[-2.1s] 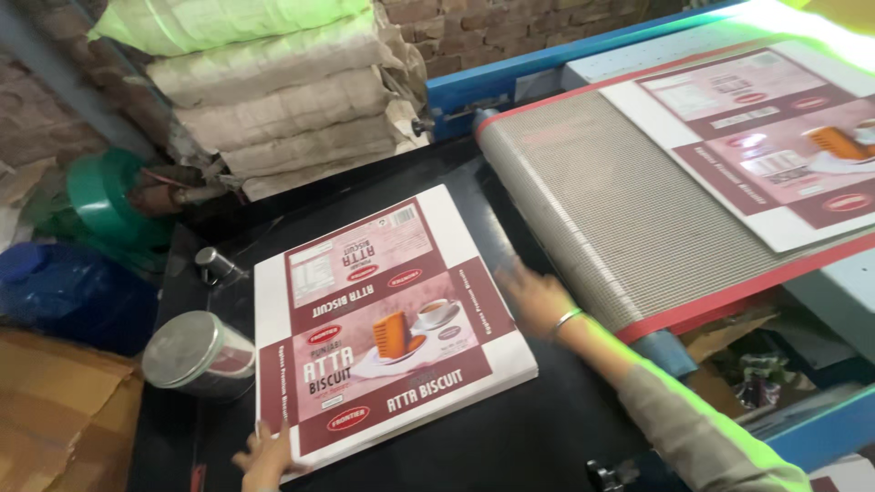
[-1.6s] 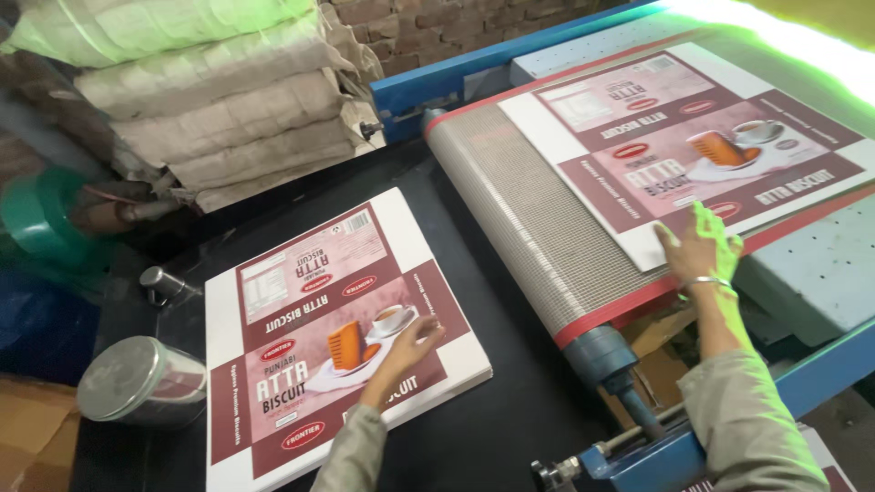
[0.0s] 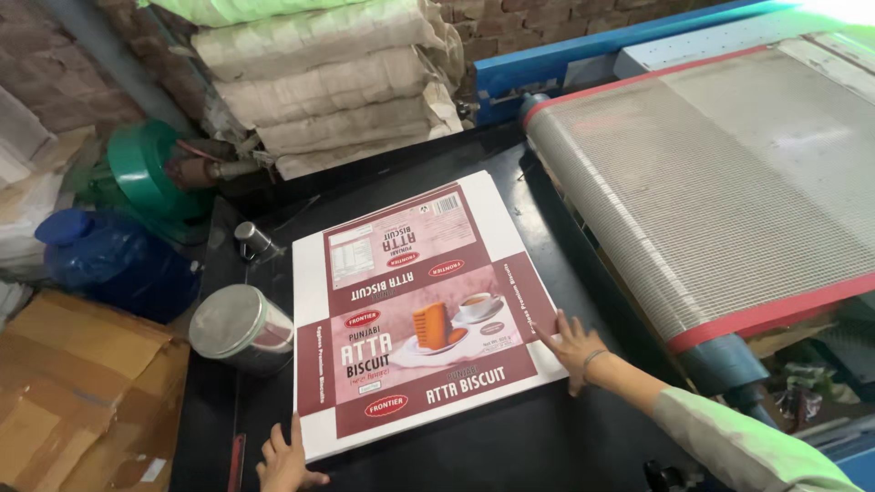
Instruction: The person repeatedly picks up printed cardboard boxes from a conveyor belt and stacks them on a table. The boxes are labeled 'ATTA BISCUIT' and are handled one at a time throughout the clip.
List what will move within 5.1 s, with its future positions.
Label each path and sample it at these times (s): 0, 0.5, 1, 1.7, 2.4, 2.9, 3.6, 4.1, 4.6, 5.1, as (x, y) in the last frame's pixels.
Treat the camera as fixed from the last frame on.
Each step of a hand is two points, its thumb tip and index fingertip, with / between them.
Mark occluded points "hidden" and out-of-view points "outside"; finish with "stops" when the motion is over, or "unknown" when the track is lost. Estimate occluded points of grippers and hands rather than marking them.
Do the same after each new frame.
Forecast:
printed Atta Biscuit cardboard sheet: hidden hidden hidden outside outside outside (836, 165) (769, 179) (470, 257) (417, 315)
left hand: (325, 483)/(293, 415) (331, 459)/(304, 408) (340, 466)/(303, 408) (484, 421)/(462, 367) (526, 418)/(504, 393) (533, 400)/(528, 389) (568, 338)/(570, 335) (612, 289)/(613, 290) (331, 377)/(330, 362) (312, 426)/(289, 412)
right hand: (577, 395)/(536, 329) (569, 376)/(531, 320) (577, 315)/(558, 259) (680, 265)/(694, 207) (731, 242)/(758, 196) (802, 259)/(857, 221) (741, 244)/(786, 212) (669, 280)/(695, 240) (595, 314)/(575, 285) (578, 383)/(532, 347)

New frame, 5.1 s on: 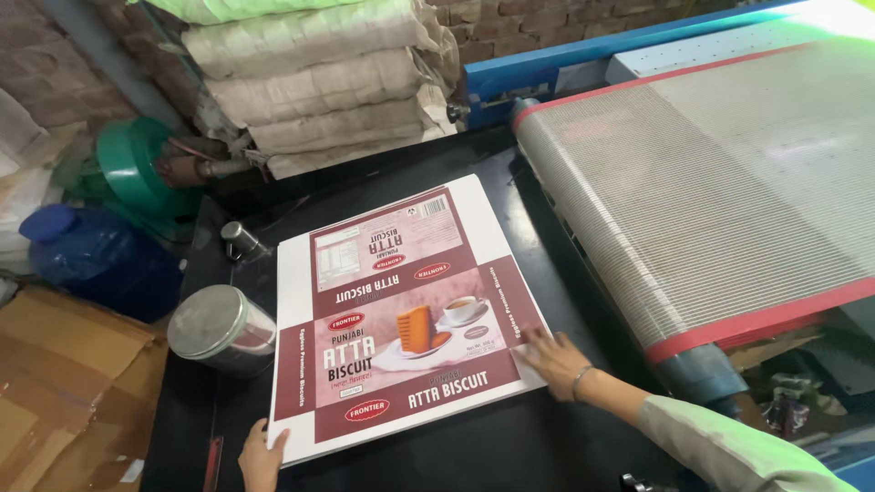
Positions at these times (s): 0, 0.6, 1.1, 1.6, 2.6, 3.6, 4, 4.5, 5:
printed Atta Biscuit cardboard sheet: hidden hidden outside outside outside (765, 185) (561, 224) (410, 308) (400, 308)
left hand: (293, 422)/(270, 407) (304, 457)/(285, 408) (402, 435)/(371, 385) (549, 411)/(534, 382) (551, 365)/(551, 363) (585, 274)/(599, 290) (403, 349)/(396, 318) (307, 418)/(280, 402) (300, 453)/(286, 405)
right hand: (561, 383)/(516, 346) (557, 386)/(526, 318) (664, 257)/(667, 224) (699, 247)/(705, 217) (704, 240)/(707, 213) (650, 281)/(697, 250) (607, 303)/(589, 264) (558, 380)/(515, 347) (560, 388)/(526, 325)

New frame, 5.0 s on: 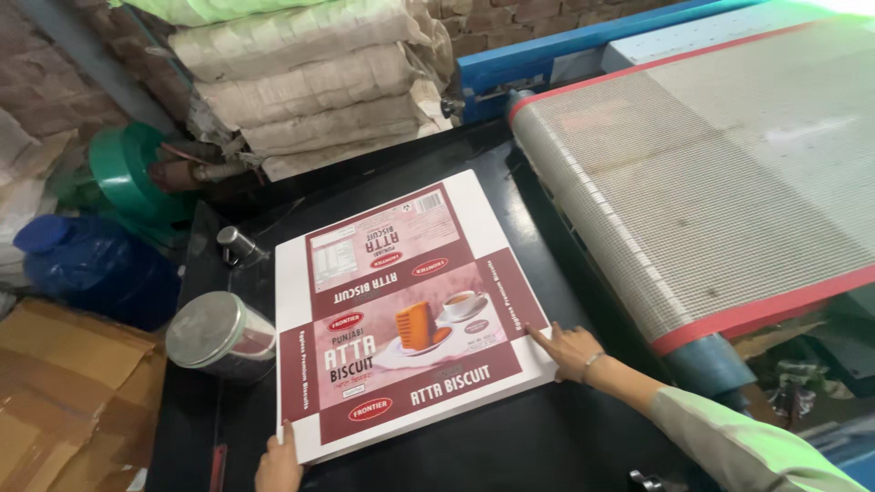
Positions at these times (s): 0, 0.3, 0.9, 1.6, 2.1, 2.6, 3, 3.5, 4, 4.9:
printed Atta Biscuit cardboard sheet: hidden hidden outside outside outside outside outside (794, 172) (506, 231) (397, 314)
left hand: (303, 457)/(288, 410) (317, 468)/(291, 406) (471, 325)/(454, 306) (466, 323)/(460, 318) (486, 323)/(470, 316) (505, 323)/(477, 308) (556, 302)/(547, 302) (615, 260)/(616, 266) (362, 328)/(352, 313) (304, 417)/(282, 395)
right hand: (561, 384)/(525, 322) (555, 320)/(540, 265) (695, 229)/(700, 201) (694, 230)/(695, 203) (702, 227)/(708, 202) (768, 216)/(793, 197) (724, 242)/(757, 234) (633, 273)/(652, 225) (610, 282)/(590, 248) (556, 373)/(532, 323)

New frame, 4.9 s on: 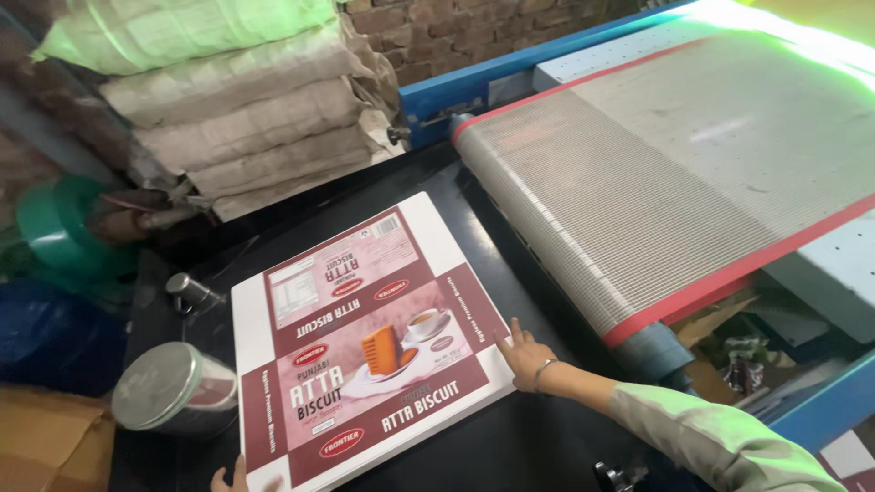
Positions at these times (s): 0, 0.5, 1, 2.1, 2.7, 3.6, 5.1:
printed Atta Biscuit cardboard sheet: hidden hidden (857, 96) (857, 96) (777, 122) (617, 182) (367, 333)
left hand: (274, 460)/(249, 439) (265, 461)/(263, 441) (327, 460)/(290, 409) (431, 400)/(407, 370) (433, 395)/(406, 367) (485, 289)/(488, 284) outside/(256, 453)
right hand: (526, 380)/(499, 333) (517, 374)/(499, 325) (584, 267)/(585, 226) (604, 249)/(603, 217) (686, 216)/(702, 193) (546, 331)/(539, 263) (517, 369)/(493, 324)

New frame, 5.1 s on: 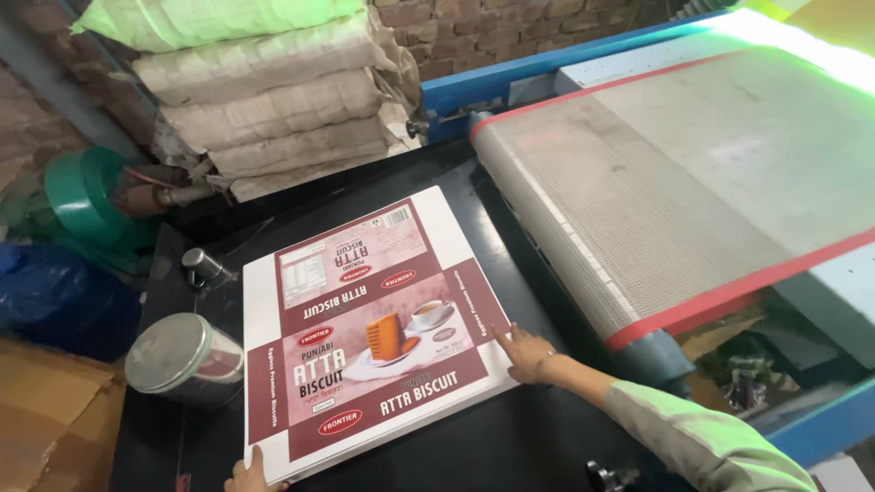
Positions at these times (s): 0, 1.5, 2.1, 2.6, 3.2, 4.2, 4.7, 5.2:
printed Atta Biscuit cardboard sheet: hidden outside outside outside outside (388, 305) (367, 324) (369, 325)
left hand: (290, 479)/(253, 434) (402, 347)/(371, 334) (464, 342)/(433, 322) (501, 344)/(490, 338) (497, 303)/(515, 306) (281, 417)/(265, 400) (288, 468)/(241, 429) (264, 445)/(263, 417)
right hand: (515, 369)/(494, 323) (560, 285)/(557, 264) (597, 258)/(595, 236) (656, 227)/(683, 199) (549, 299)/(568, 245) (521, 352)/(496, 329) (521, 395)/(486, 342) (517, 392)/(491, 335)

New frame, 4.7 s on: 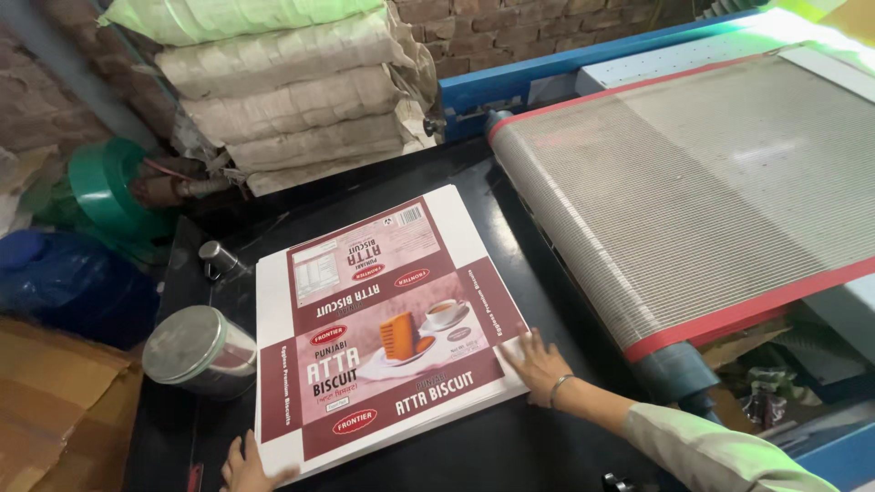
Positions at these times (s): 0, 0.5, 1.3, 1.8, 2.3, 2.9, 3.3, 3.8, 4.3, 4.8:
printed Atta Biscuit cardboard sheet: (839, 68) (839, 68) (839, 68) (839, 68) (839, 68) (839, 68) (677, 192) (437, 274) (385, 328) (384, 317)
left hand: (300, 463)/(255, 422) (276, 438)/(276, 410) (423, 455)/(394, 377) (421, 457)/(391, 379) (421, 452)/(393, 378) (514, 321)/(521, 326) (556, 279)/(556, 276) (294, 367)/(290, 354) (292, 440)/(257, 420) (303, 478)/(277, 416)
right hand: (535, 399)/(501, 344) (531, 396)/(506, 337) (577, 304)/(576, 262) (575, 302)/(572, 265) (655, 249)/(674, 217) (574, 292)/(608, 243) (586, 281)/(605, 231) (548, 310)/(533, 287) (542, 386)/(503, 351) (543, 394)/(509, 331)

